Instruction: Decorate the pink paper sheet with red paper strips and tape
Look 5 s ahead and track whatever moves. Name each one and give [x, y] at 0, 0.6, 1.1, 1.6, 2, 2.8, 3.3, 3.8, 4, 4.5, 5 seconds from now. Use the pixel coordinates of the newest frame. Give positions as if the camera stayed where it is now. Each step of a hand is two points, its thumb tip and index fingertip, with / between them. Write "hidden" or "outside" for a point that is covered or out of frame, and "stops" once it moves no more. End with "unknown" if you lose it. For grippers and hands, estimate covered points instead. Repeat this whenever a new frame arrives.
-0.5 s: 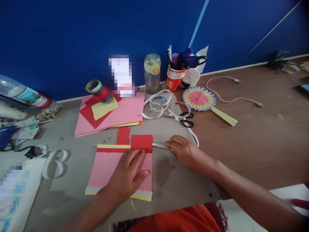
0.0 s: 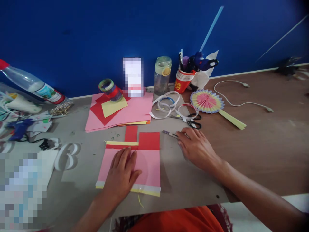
pink paper sheet with red and yellow borders: [130, 168] [136, 164] stops
silver utility knife: [177, 137] [187, 140] stops
larger red paper piece: [149, 141] [152, 139] [151, 148] [152, 147] [152, 147] [152, 141] stops
left hand: [139, 169]/[137, 153] [144, 150]/[143, 140] [142, 149]/[143, 146] [142, 147]/[143, 149] [144, 149]/[144, 151] [144, 145]/[142, 148] [144, 145]/[142, 148] [143, 143]/[142, 147] [143, 142]/[142, 146] [143, 143]/[141, 146] [142, 144]/[141, 143]
right hand: [182, 142]/[177, 137] [165, 143]/[161, 129] [166, 149]/[158, 151] [164, 148]/[161, 150] [162, 148]/[162, 152] [162, 144]/[164, 147] [162, 143]/[163, 144] [162, 143]/[162, 142] [161, 142]/[162, 142] [162, 142]/[162, 142] [162, 143]/[163, 133]

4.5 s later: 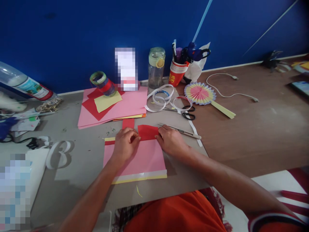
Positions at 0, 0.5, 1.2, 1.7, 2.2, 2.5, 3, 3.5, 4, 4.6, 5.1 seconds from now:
pink paper sheet with red and yellow borders: [134, 158] [134, 158] [133, 156] [133, 156] [129, 157] [129, 159] [129, 160] [128, 160] [128, 160] stops
silver utility knife: [181, 131] [181, 131] [181, 131] [181, 131] [177, 129] [179, 130] [176, 130] [171, 141] [168, 143] stops
left hand: [139, 136]/[137, 140] [138, 137]/[137, 137] [157, 159]/[159, 145] [150, 155]/[149, 144] [146, 153]/[146, 145] [144, 151]/[146, 146] [140, 132]/[142, 131] [138, 134]/[140, 135] [139, 133]/[141, 132] [156, 166]/[154, 137] [157, 169]/[152, 136]
right hand: [157, 135]/[158, 135] [158, 135]/[158, 126] [159, 135]/[158, 128] [159, 135]/[159, 129] [166, 132]/[163, 128] [182, 131]/[179, 126] [183, 134]/[174, 130] [179, 143]/[166, 138] [180, 146]/[166, 142] [179, 149]/[166, 143] [182, 149]/[168, 145]

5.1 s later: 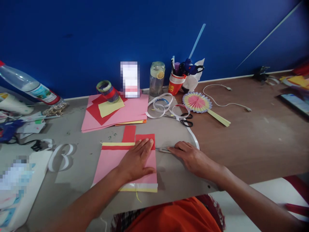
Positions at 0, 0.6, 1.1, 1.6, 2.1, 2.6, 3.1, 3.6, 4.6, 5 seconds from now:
silver utility knife: [168, 150] [169, 152] [167, 150] [166, 151] [166, 154] [165, 154] [163, 155] [158, 155] [170, 159] [171, 157]
left hand: [156, 174]/[152, 141] [156, 175]/[153, 142] [148, 179]/[149, 150] [150, 177]/[150, 150] [150, 171]/[154, 148] [150, 173]/[154, 148] [151, 172]/[154, 148] [151, 170]/[154, 148] [142, 144]/[146, 133] [141, 141]/[141, 143]
right hand: [181, 154]/[167, 150] [181, 155]/[167, 152] [180, 154]/[166, 149] [178, 155]/[165, 151] [177, 157]/[164, 154] [176, 157]/[162, 154] [175, 159]/[161, 154] [171, 159]/[158, 154] [184, 164]/[170, 158] [184, 161]/[170, 155]

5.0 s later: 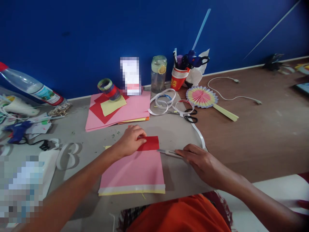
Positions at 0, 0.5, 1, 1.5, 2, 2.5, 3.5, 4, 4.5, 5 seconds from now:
pink paper sheet with red and yellow borders: [132, 168] [133, 175] [133, 176] [133, 176] [132, 177] [132, 178] [132, 177] [132, 177] stops
silver utility knife: [175, 154] [176, 153] [176, 153] [164, 162] [173, 156] [155, 150] [158, 149] [155, 153] [155, 155] [158, 164]
larger red paper piece: [149, 143] [146, 145] [146, 147] [147, 148] [146, 157] [146, 165] [142, 151] [143, 145] [142, 147] [141, 149]
left hand: [145, 139]/[145, 140] [142, 140]/[142, 142] [141, 142]/[142, 144] [142, 143]/[143, 145] [138, 154]/[142, 157] [137, 175]/[143, 172] [133, 165]/[139, 164] [135, 163]/[139, 148] stops
right hand: [189, 158]/[175, 153] [189, 156]/[175, 151] [189, 157]/[173, 152] [182, 167]/[164, 160] [189, 158]/[172, 155] [166, 149]/[155, 148] [164, 148]/[160, 153] [169, 151]/[156, 152] [167, 155]/[156, 155] [174, 163]/[160, 163]

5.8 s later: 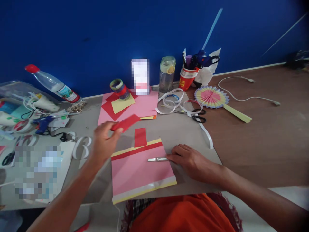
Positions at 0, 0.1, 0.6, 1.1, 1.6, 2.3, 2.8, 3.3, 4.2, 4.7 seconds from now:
pink paper sheet with red and yellow borders: [141, 169] [141, 169] [141, 169] [141, 171] [140, 163] [149, 168] [150, 168] [156, 165] [155, 165] [158, 157]
silver utility knife: [165, 159] [170, 151] [186, 132] [193, 135] stops
larger red paper piece: [126, 123] [115, 128] [112, 159] [104, 154] [102, 153] [102, 153] [102, 153] [102, 153] [109, 143] [112, 133]
smaller red paper piece: [141, 137] [141, 137] [141, 137] [141, 137] [141, 137] [141, 137] [141, 137] [141, 137] [124, 137] [125, 129]
left hand: [122, 130]/[123, 130] [108, 134]/[109, 133] [108, 163]/[113, 149] [102, 159]/[101, 147] [123, 174]/[124, 164] [140, 187]/[137, 172] [152, 177]/[146, 156] [157, 173]/[153, 154] [125, 156]/[124, 142] [124, 148]/[122, 135]
right hand: [179, 159]/[167, 158] [183, 153]/[171, 151] [195, 140]/[188, 132] [160, 162]/[155, 158] [153, 159]/[149, 148] [159, 162]/[155, 154] [159, 161]/[154, 153] [168, 155]/[164, 154] [166, 153]/[158, 150] [168, 147]/[160, 144]

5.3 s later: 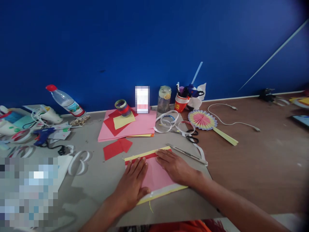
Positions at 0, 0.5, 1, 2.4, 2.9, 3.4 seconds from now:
pink paper sheet with red and yellow borders: [154, 174] [150, 175] [162, 196] [159, 185] stops
left hand: [150, 190]/[149, 164] [146, 193]/[142, 172] [150, 225]/[152, 202] [139, 191]/[135, 172] [128, 176]/[126, 162] [133, 160]/[131, 149]
right hand: [164, 165]/[155, 160] [175, 157]/[166, 152] [169, 184]/[161, 169] [163, 190]/[152, 176] [153, 190]/[144, 173] [153, 190]/[144, 173]

